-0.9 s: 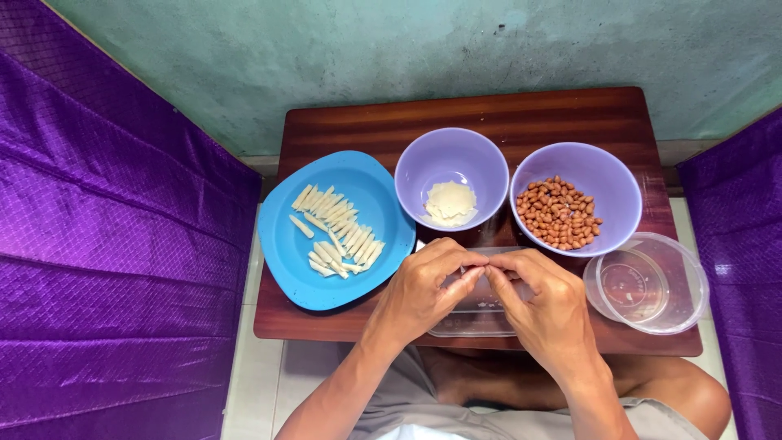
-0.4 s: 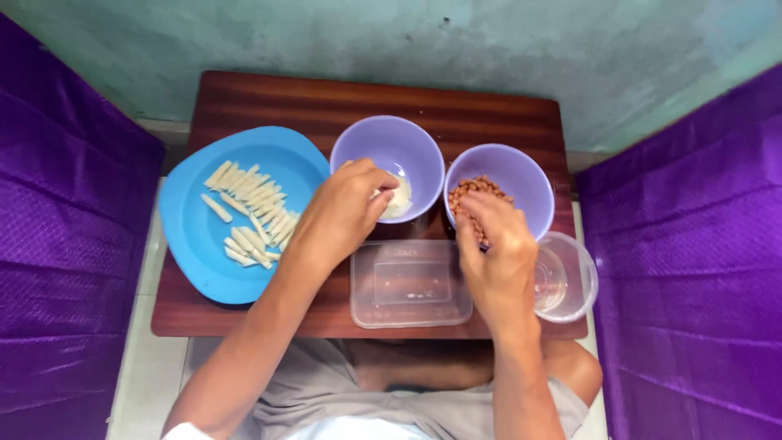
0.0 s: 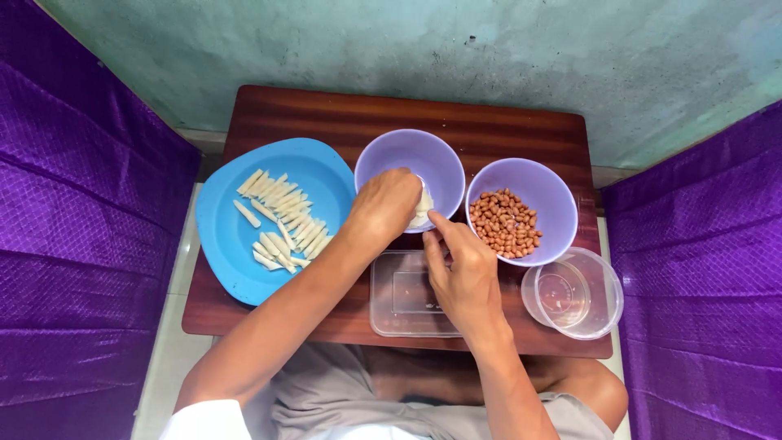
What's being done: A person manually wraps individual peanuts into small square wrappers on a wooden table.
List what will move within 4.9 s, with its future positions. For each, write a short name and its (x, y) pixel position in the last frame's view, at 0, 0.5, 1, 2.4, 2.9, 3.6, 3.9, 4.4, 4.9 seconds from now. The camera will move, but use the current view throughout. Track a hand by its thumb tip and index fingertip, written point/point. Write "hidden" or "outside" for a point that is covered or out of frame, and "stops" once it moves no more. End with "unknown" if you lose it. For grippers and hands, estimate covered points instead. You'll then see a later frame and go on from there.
small white square wrapper: hidden (425, 175) (437, 293) stops
left hand: (407, 215)/(405, 203) (412, 180)/(410, 181) (436, 292)/(444, 281) (421, 281)/(430, 257) (423, 280)/(432, 261) (419, 285)/(424, 262) stops
right hand: (428, 234)/(427, 215) (435, 233)/(431, 214) (447, 295)/(447, 278) (454, 291)/(456, 271) (463, 287)/(463, 265) (435, 296)/(443, 259) stops

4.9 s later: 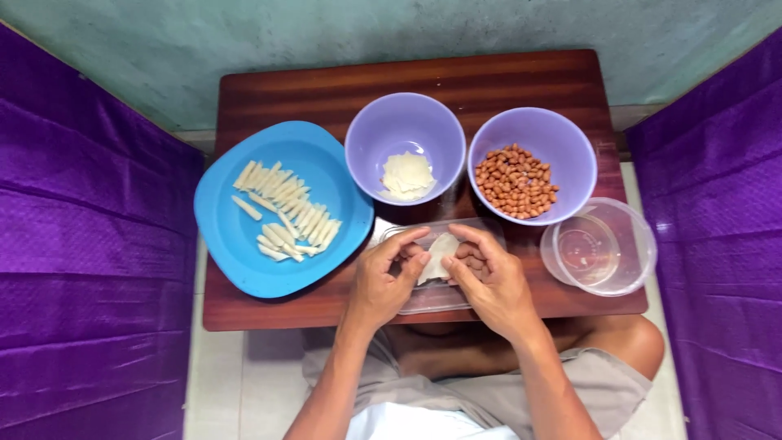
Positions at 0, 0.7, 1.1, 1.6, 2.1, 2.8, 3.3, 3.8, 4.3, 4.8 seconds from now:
small white square wrapper: (439, 257) (433, 258) (433, 265) (434, 262) (429, 253) (439, 251) (436, 253) (422, 255) (429, 250) (436, 259)
left hand: (427, 256)/(429, 233) (432, 259)/(429, 233) (431, 257)/(431, 227) (431, 255)/(430, 230) (421, 246)/(420, 222) (419, 254)/(426, 247) (418, 253)/(420, 250) (416, 251)/(404, 212) (410, 246)/(405, 214) (416, 251)/(420, 232)
right hand: (447, 263)/(451, 226) (444, 264)/(446, 226) (449, 265)/(450, 228) (450, 265)/(452, 231) (447, 256)/(446, 227) (453, 255)/(457, 260) (458, 252)/(451, 253) (441, 270)/(444, 238) (460, 250)/(467, 227) (460, 257)/(464, 229)

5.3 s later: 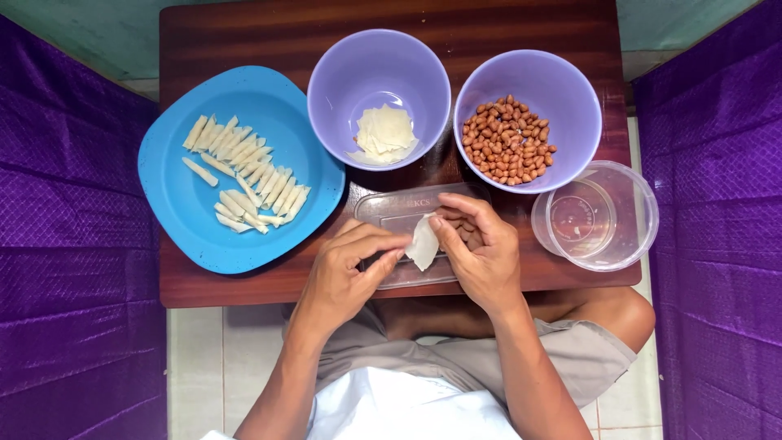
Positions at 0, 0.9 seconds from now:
left hand: (403, 253)/(413, 241) (404, 236)/(408, 216)
right hand: (433, 221)/(439, 195) (459, 243)/(448, 226)

